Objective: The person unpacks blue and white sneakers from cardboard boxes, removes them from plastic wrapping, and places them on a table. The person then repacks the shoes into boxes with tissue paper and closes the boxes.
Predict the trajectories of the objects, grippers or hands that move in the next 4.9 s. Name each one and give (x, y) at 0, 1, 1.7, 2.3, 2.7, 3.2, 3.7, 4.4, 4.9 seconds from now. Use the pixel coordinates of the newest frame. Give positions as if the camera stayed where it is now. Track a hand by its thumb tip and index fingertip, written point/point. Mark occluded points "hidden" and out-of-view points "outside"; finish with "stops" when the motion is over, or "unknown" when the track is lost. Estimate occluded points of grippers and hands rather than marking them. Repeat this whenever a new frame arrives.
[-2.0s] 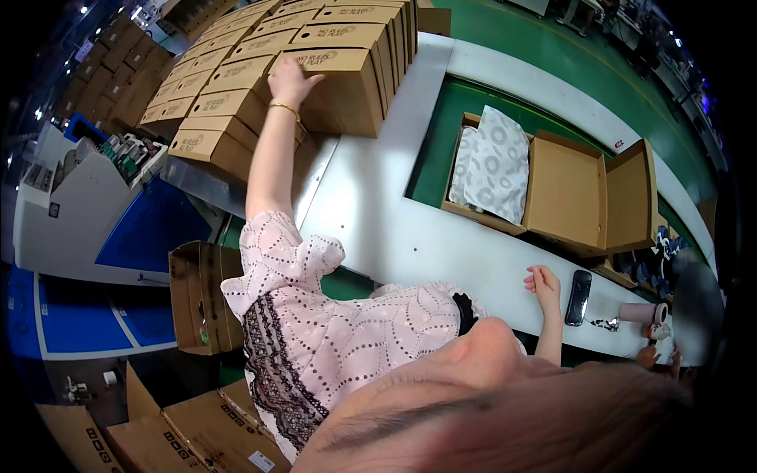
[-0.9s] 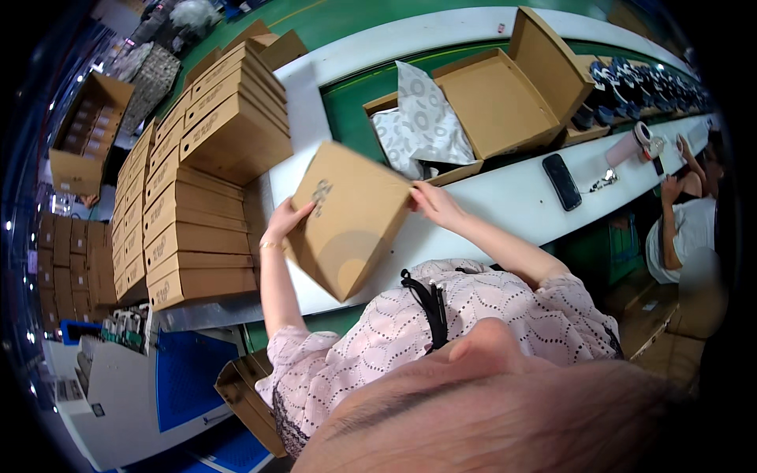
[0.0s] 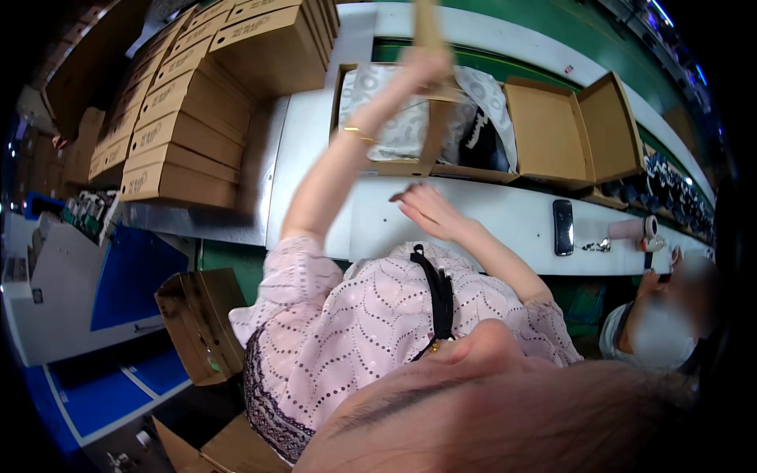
brown 361° kids shoebox: (491, 130) (491, 130) (491, 130) (491, 130) (491, 130) (491, 130) (489, 130) (532, 116) (532, 116)
blue, black and white sneaker: hidden hidden hidden hidden hidden hidden hidden (555, 156) (554, 139)
white patterned tissue paper: (384, 112) (402, 109) (398, 113) (376, 119) (365, 116) (385, 113) stops
white patterned tissue paper: hidden hidden hidden hidden hidden hidden hidden (551, 114) (528, 110)
left hand: (442, 70)/(446, 79) (400, 153)/(393, 144) (395, 156)/(388, 144) (355, 142)/(347, 121) (376, 126)/(353, 102) (365, 129)/(361, 119) (516, 247)/(526, 241) (527, 152)/(518, 132) (527, 154)/(528, 148)
right hand: (411, 206)/(401, 196) (487, 141)/(489, 146) (480, 148)/(482, 155) (492, 142)/(489, 147) (421, 197)/(418, 187) (574, 152)/(570, 150) (602, 182)/(595, 178) (569, 166)/(575, 163) (548, 171)/(544, 169)

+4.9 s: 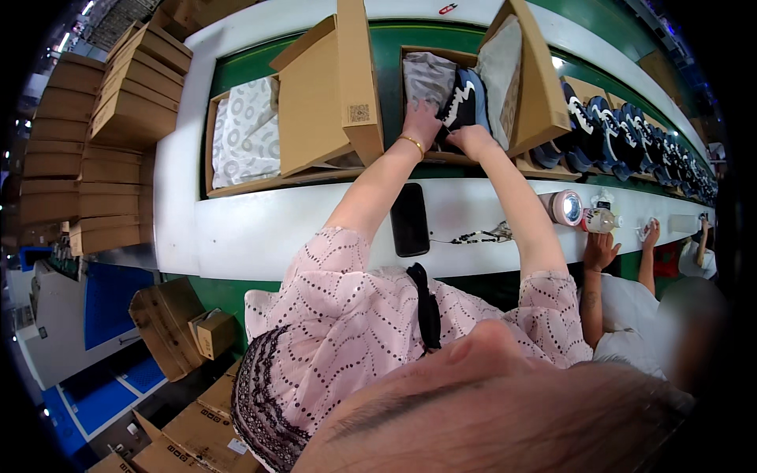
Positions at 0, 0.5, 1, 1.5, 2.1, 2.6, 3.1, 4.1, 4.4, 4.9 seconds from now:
brown 361° kids shoebox: (357, 112) (357, 112) (357, 112) (357, 112) (357, 112) (357, 112) (357, 112) (420, 116) (452, 122) (452, 122)
brown 361° kids shoebox: (461, 106) (461, 106) (461, 106) (461, 106) (502, 123) (521, 154) (521, 154) (521, 154) (521, 154) hidden
blue, black and white sneaker: (464, 106) (482, 75) (524, 93) (556, 84) (625, 115) (555, 101) (465, 98) (465, 98) hidden hidden
blue, black and white sneaker: hidden hidden (449, 102) (494, 122) (439, 105) (477, 139) (567, 163) (540, 120) (565, 154) hidden
white patterned tissue paper: hidden hidden hidden hidden hidden hidden hidden (407, 111) (432, 108) (410, 99)
white patterned tissue paper: (428, 79) (442, 83) (416, 55) (464, 64) (464, 64) hidden hidden hidden hidden hidden
left hand: (430, 129)/(432, 122) (445, 136)/(438, 124) (449, 117)/(424, 103) (475, 141)/(466, 107) (413, 144)/(432, 129) (419, 157)/(449, 150) (432, 166)/(468, 183) (385, 149)/(386, 140) (418, 146)/(423, 130) (422, 149)/(424, 144)
right hand: (457, 144)/(453, 142) (487, 91)/(500, 75) (548, 115)/(560, 101) (585, 116)/(595, 104) (650, 167)/(645, 147) (545, 127)/(538, 109) (644, 167)/(637, 154) (550, 118)/(560, 115) (480, 103)/(470, 89) (391, 49)/(384, 59)

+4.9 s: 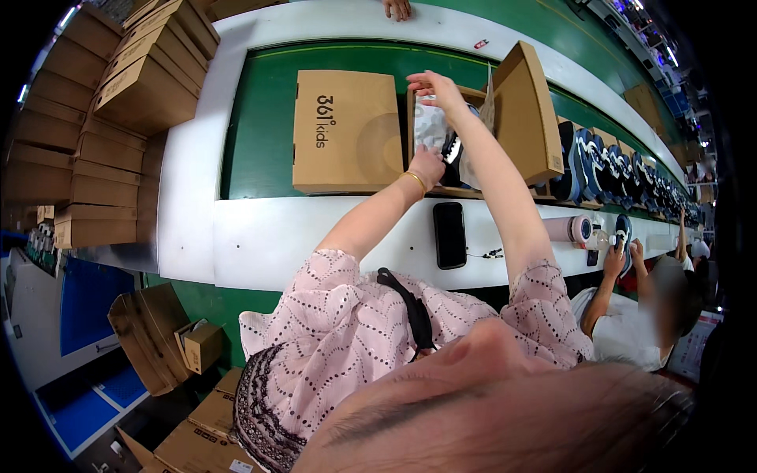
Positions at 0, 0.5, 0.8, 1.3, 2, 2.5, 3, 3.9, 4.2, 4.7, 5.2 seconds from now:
brown 361° kids shoebox: (467, 140) (467, 140) (467, 140) (467, 140) (467, 140) (467, 140) (467, 140) (467, 140) (467, 140) (467, 140) (490, 149)
blue, black and white sneaker: (455, 154) (455, 154) (455, 154) (455, 154) (483, 150) (550, 120) (575, 144) (568, 131) (558, 127) (615, 151) (551, 136)
blue, black and white sneaker: hidden hidden hidden hidden hidden hidden (430, 163) (479, 174) (499, 190) (351, 97) (407, 116)
white patterned tissue paper: (431, 124) (439, 126) (439, 126) (439, 126) (439, 126) (435, 131) (445, 130) (489, 128) (478, 136) stops
left hand: (435, 175)/(437, 170) (444, 179)/(443, 177) (444, 182)/(445, 179) (439, 178)/(442, 174) (427, 181)/(429, 177) (441, 170)/(444, 165) (408, 155)/(405, 152) (467, 135)/(473, 134) (474, 193)/(476, 197) (350, 133)/(358, 127) (392, 147)/(397, 142)
right hand: (423, 72)/(414, 82) (419, 66)/(419, 69) (417, 62)/(419, 64) (457, 161)/(453, 156) (455, 183)/(451, 181) (510, 149)/(529, 122) (523, 164)/(543, 142) (565, 155)/(578, 139) (567, 151)/(578, 133) (629, 201)/(632, 187) (565, 158)/(572, 143)

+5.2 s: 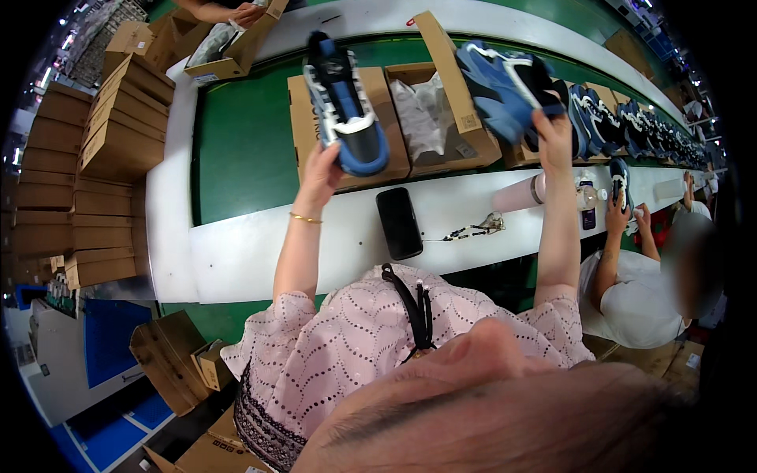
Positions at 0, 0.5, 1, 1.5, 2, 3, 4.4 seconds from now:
brown 361° kids shoebox: (349, 130) (349, 130) (349, 130) (371, 123) (385, 129) (385, 129) (385, 122)
blue, black and white sneaker: (509, 89) (430, 99) (452, 105) stops
blue, black and white sneaker: (345, 106) (368, 177) (530, 78) (491, 102) stops
blue, black and white sneaker: hidden hidden hidden hidden (388, 120) (419, 88) (493, 58)
blue, black and white sneaker: hidden hidden hidden hidden hidden (366, 146) (344, 166)
left hand: (336, 141)/(344, 134) (329, 197)/(360, 177) (325, 133)/(321, 126) (339, 133)/(343, 134) (379, 160)/(376, 162) (379, 151)/(364, 143) (330, 176)/(348, 169)
right hand: (532, 110)/(537, 92) (455, 152)/(450, 102) (552, 103)/(566, 106) (463, 155)/(466, 143) (386, 157)/(381, 152) (461, 123)/(473, 90) (529, 118)/(533, 95)

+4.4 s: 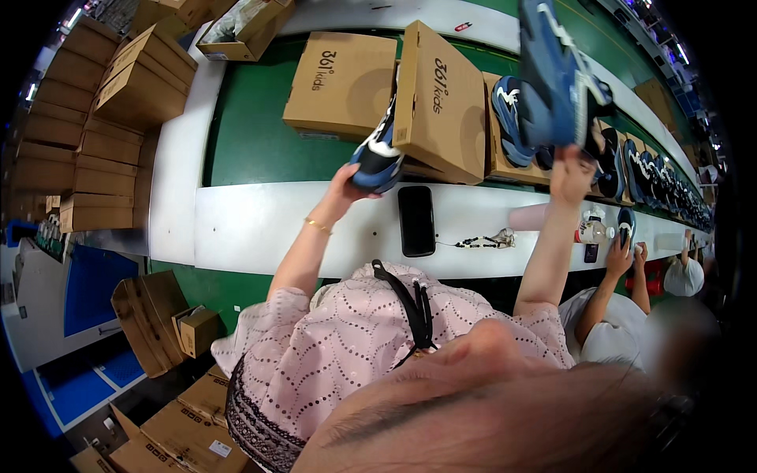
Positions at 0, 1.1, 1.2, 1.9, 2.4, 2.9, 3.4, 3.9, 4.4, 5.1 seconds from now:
brown 361° kids shoebox: (341, 85) (341, 85) (341, 85) (373, 91) (361, 99) (393, 116) stops
blue, black and white sneaker: (558, 83) (449, 118) stops
blue, black and white sneaker: (378, 154) (423, 191) (437, 187) (525, 125) (523, 128) (523, 128) hidden hidden hidden hidden
blue, black and white sneaker: hidden hidden hidden hidden (373, 103) (394, 116) (407, 95) (424, 111) (462, 111) (555, 128)
blue, black and white sneaker: hidden hidden hidden hidden hidden hidden hidden hidden (349, 159) (312, 196)
white patterned tissue paper: hidden hidden hidden hidden (326, 100) (326, 100) (360, 108) (378, 107) (357, 95) (412, 104)
left hand: (362, 162)/(380, 159) (339, 141)/(372, 162) (363, 126)/(400, 149) (329, 113)/(338, 127) (419, 120)/(425, 109) (370, 164)/(359, 164) (367, 164)/(355, 136) (370, 131)/(356, 117) (300, 169)/(327, 145) (400, 143)/(406, 131)
right hand: (576, 148)/(583, 127) (491, 237)/(484, 171) (511, 236)/(514, 183) (524, 152)/(535, 155) (376, 166)/(372, 157) (394, 148)/(386, 147) (413, 94)/(423, 85) (475, 137)/(479, 122) (489, 136)/(498, 128) (571, 197)/(578, 184)

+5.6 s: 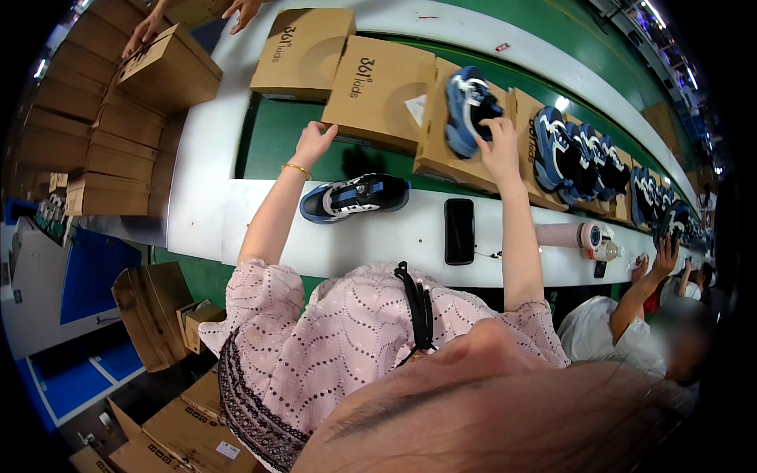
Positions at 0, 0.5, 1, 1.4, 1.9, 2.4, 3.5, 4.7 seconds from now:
brown 361° kids shoebox: (376, 92) (384, 100) (381, 117) (403, 122) stops
brown 361° kids shoebox: (303, 53) (303, 53) (303, 53) (303, 53) (303, 53) (303, 53) (303, 53) (325, 65)
blue, black and white sneaker: (471, 110) (519, 146) stops
blue, black and white sneaker: (355, 197) (361, 198) (553, 134) (563, 154) (563, 154) (563, 154) hidden hidden
blue, black and white sneaker: hidden hidden (357, 141) (357, 141) (393, 121) (396, 80) (493, 120) (422, 108)
white patterned tissue paper: hidden hidden (340, 103) (340, 103) (366, 105) (369, 94) (392, 105) (386, 99)
left hand: (336, 124)/(323, 126) (347, 117)/(340, 114) (383, 112)/(380, 91) (488, 199)/(488, 187) (375, 160)/(369, 158) (381, 148)/(373, 129) (345, 154)/(333, 113) (317, 83)/(321, 97)
right hand: (481, 139)/(486, 126) (401, 214)/(400, 200) (546, 177)/(556, 175) (415, 200)/(413, 183) (403, 152)/(399, 151) (413, 117)/(434, 93) (527, 183)/(548, 156) (396, 241)/(400, 226)

